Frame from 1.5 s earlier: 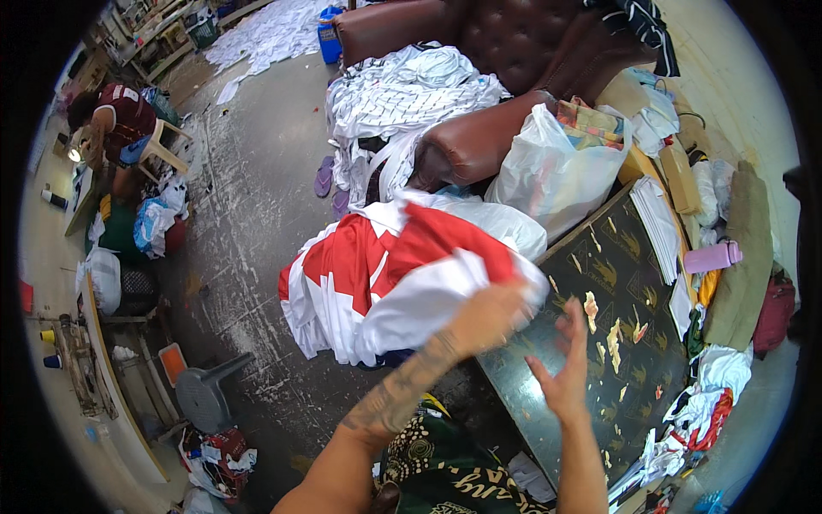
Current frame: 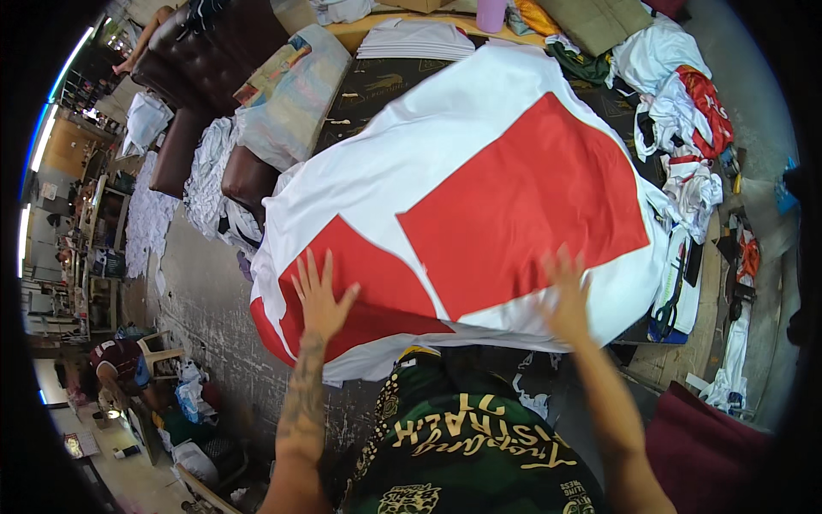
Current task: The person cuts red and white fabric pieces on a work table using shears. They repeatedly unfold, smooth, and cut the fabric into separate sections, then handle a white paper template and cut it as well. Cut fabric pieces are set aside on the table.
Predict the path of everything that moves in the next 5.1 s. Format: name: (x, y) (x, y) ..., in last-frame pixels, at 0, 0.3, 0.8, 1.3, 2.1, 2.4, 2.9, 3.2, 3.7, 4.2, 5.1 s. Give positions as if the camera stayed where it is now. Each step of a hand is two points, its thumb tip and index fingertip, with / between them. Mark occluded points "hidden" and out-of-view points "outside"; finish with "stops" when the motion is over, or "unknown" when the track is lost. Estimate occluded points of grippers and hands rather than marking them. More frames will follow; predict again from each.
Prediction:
large green-handled shears: (668, 302) (668, 302) (668, 302) (668, 302) (670, 295) (630, 314) (521, 354) (496, 322) (460, 265) (414, 205) (477, 191)
long red and white fabric sheet: (450, 218) (459, 210) (455, 177) (457, 159) (527, 205) (477, 229) (451, 250) (441, 229) (416, 214) (402, 214) (304, 231)
left hand: (358, 288)/(327, 252) (359, 199)/(325, 175) (369, 156)/(339, 128) (395, 113)/(367, 88) (483, 337)/(486, 323) (481, 331)/(478, 327) (491, 342)/(488, 339) (490, 350)/(490, 347) (489, 361)/(490, 355) (488, 337)/(490, 338) (372, 284)/(367, 294)
right hand: (535, 297)/(547, 258) (528, 283)/(550, 258) (532, 295)/(557, 264) (548, 246)/(579, 216) (658, 313)/(667, 313) (603, 401)/(608, 396) (513, 389)/(537, 393) (496, 364)/(518, 371) (461, 311)/(486, 323) (418, 250)/(448, 264) (485, 242)/(506, 253)

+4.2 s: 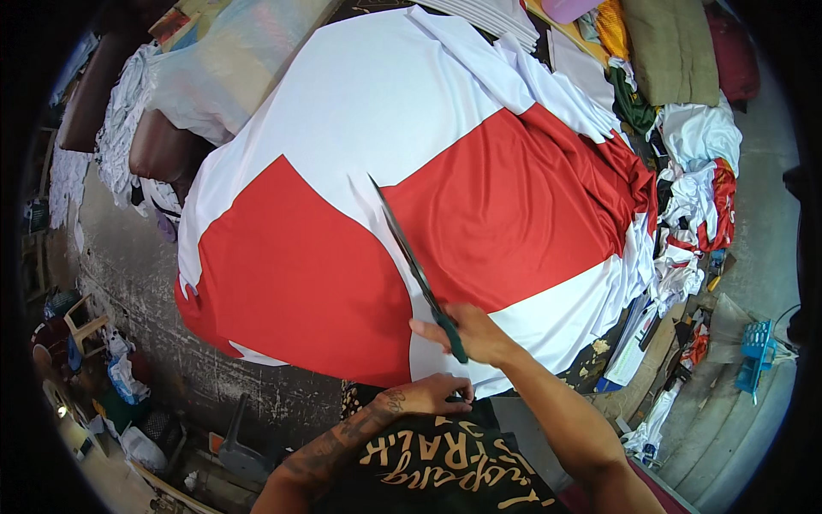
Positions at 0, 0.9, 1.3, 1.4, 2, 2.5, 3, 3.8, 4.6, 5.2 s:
large green-handled shears: (421, 279) (516, 293) (630, 348) (632, 352) hidden hidden (628, 355) (628, 355) (628, 355) (613, 395)
long red and white fabric sheet: (372, 225) (283, 387) (523, 495) (523, 495) (542, 458) (546, 351) (444, 282) (493, 232) (500, 241) (499, 315)
red and white fabric piece: hidden (504, 216) (547, 220) (564, 252) (726, 157) (700, 142) stops
left hand: (467, 404)/(465, 397) (340, 338)/(330, 343) (451, 342)/(458, 332) (418, 364)/(427, 356) (530, 365)/(512, 373) (471, 174)/(461, 110) (358, 174)/(307, 141) (411, 121)/(383, 62) (384, 322)/(354, 277) (491, 380)/(484, 374)
right hand: (411, 324)/(440, 333) (492, 325)/(510, 337) (604, 360)/(613, 360) (603, 356)/(617, 354) (739, 263)/(767, 276) (662, 289)/(675, 279) (530, 315)/(543, 283) (537, 313)/(569, 281) (592, 368)/(610, 366) (588, 404)/(586, 401)

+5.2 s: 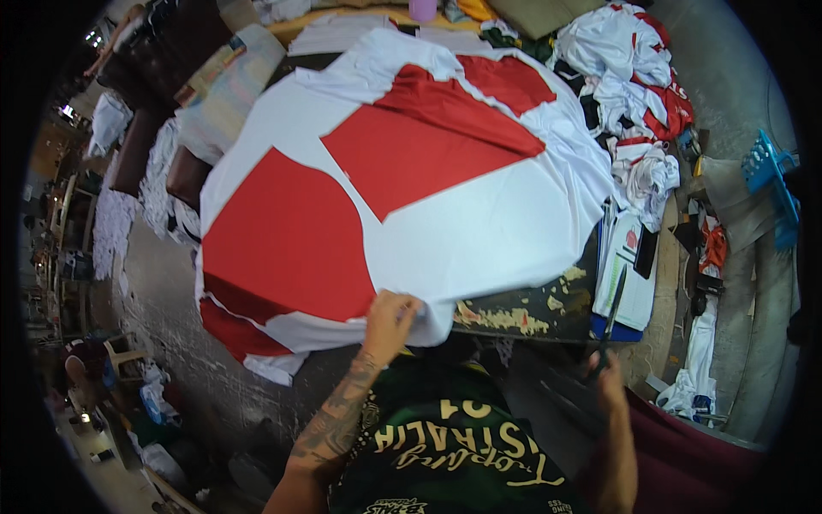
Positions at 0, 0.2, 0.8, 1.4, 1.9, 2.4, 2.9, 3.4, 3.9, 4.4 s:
large green-handled shears: (609, 328) (582, 325) (445, 307) (380, 227) (328, 164) (281, 124) (625, 268) (620, 284) stops
long red and white fabric sheet: (379, 212) (381, 213) (377, 218) (352, 205) (328, 201) (271, 241) (296, 249) (296, 249) (255, 199) (392, 180)
red and white fabric piece: hidden hidden hidden hidden hidden (399, 104) (498, 164) (477, 179) (632, 53) (632, 53)
left hand: (418, 306)/(413, 304) (408, 297)/(405, 296) (436, 341)/(437, 335) (435, 342)/(438, 337) (431, 312)/(438, 319) (313, 241)/(312, 228) (422, 222)/(418, 206) (405, 278)/(402, 270) (206, 130)/(206, 128) (347, 101)/(335, 68)
right hand: (593, 358)/(592, 358) (530, 417)/(535, 393) (451, 362)/(479, 368) (395, 281)/(423, 291) (338, 213)/(374, 224) (278, 146)/(303, 162) (608, 298)/(620, 298) (446, 272)/(447, 232) (365, 184)/(359, 149) (604, 122)/(618, 115)

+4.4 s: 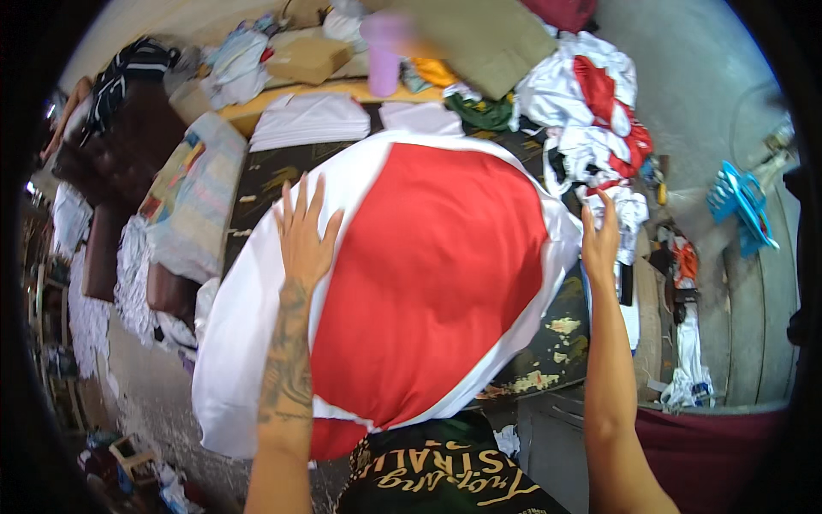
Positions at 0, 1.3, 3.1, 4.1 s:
large green-handled shears: (609, 321) (609, 321) (496, 414) (406, 361)
long red and white fabric sheet: (398, 289) (385, 280) (384, 331) (353, 314)
left hand: (339, 217)/(319, 181) (303, 229)/(265, 207) (462, 411)/(458, 408) (459, 417)/(458, 412)
right hand: (588, 201)/(598, 188) (486, 324)/(500, 286) (507, 440)/(520, 430) (417, 393)/(443, 386)

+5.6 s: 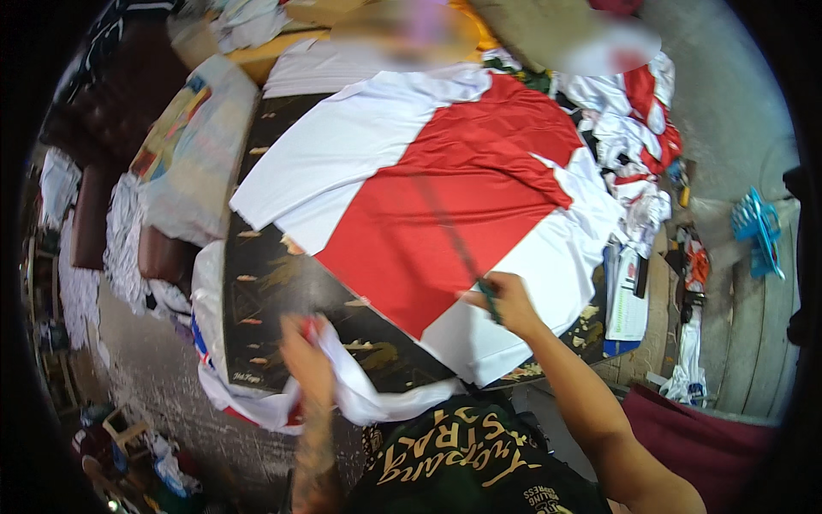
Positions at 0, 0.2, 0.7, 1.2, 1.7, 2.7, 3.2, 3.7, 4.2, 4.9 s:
large green-handled shears: (462, 254) (614, 292) (624, 306) (624, 306) (624, 306) (624, 306) (624, 306) (624, 306) (624, 306) (631, 311)
long red and white fabric sheet: (327, 385) (308, 347) (308, 347) (420, 369) (445, 303) (435, 275) (420, 261) (412, 253) (405, 258) (390, 316)
red and white fabric piece: (437, 218) (470, 213) (508, 250) (662, 87) (629, 93) stops
left hand: (320, 322)/(302, 312) (381, 246)/(355, 220) (445, 351)/(440, 331) (456, 319)/(438, 317) (393, 166)/(373, 136) (276, 332)/(245, 319) (266, 299)/(232, 289) (284, 261)/(239, 235) (295, 221)/(256, 197) (517, 376)/(512, 366)
right hand: (464, 295)/(484, 303) (595, 316)/(606, 317) (515, 345)/(524, 305) (627, 197)/(652, 156) (605, 236)/(617, 210) (495, 344)/(518, 309) (473, 357)/(489, 318) (472, 354)/(494, 314) (576, 267)/(600, 242) (627, 322)/(623, 326)

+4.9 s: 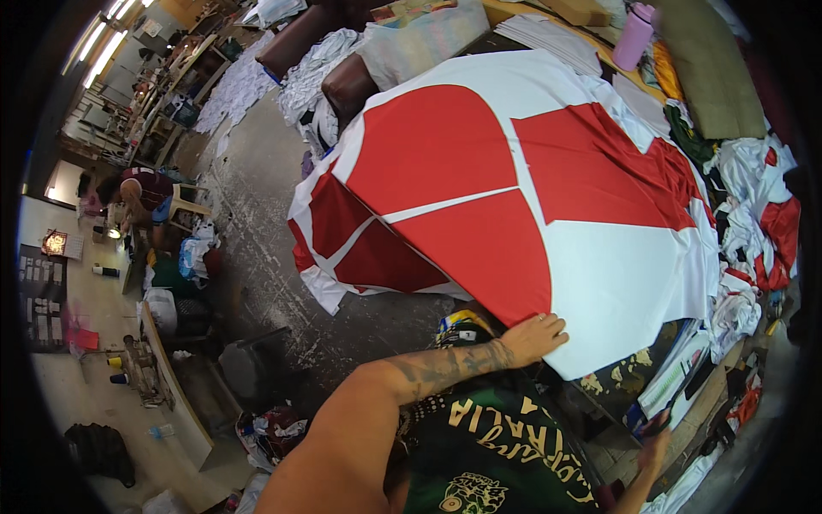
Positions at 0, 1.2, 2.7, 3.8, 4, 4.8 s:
large green-handled shears: (670, 403) (546, 321) (471, 115) (673, 388) stops
long red and white fabric sheet: (495, 206) (526, 208) (427, 131) (402, 266) (402, 266) (578, 196)
red and white fabric piece: hidden hidden (563, 141) (627, 239) (603, 260) hidden
left hand: (545, 363)/(549, 349) (492, 262)/(489, 267) (436, 144)/(413, 128) (456, 218)/(455, 216) (555, 305)/(562, 282) (542, 277)/(513, 209)
right hand: (658, 416)/(652, 420) (535, 367)/(554, 377) (462, 143)/(486, 177) (622, 349)/(653, 341) (604, 299)/(608, 264) (632, 323)/(654, 296)

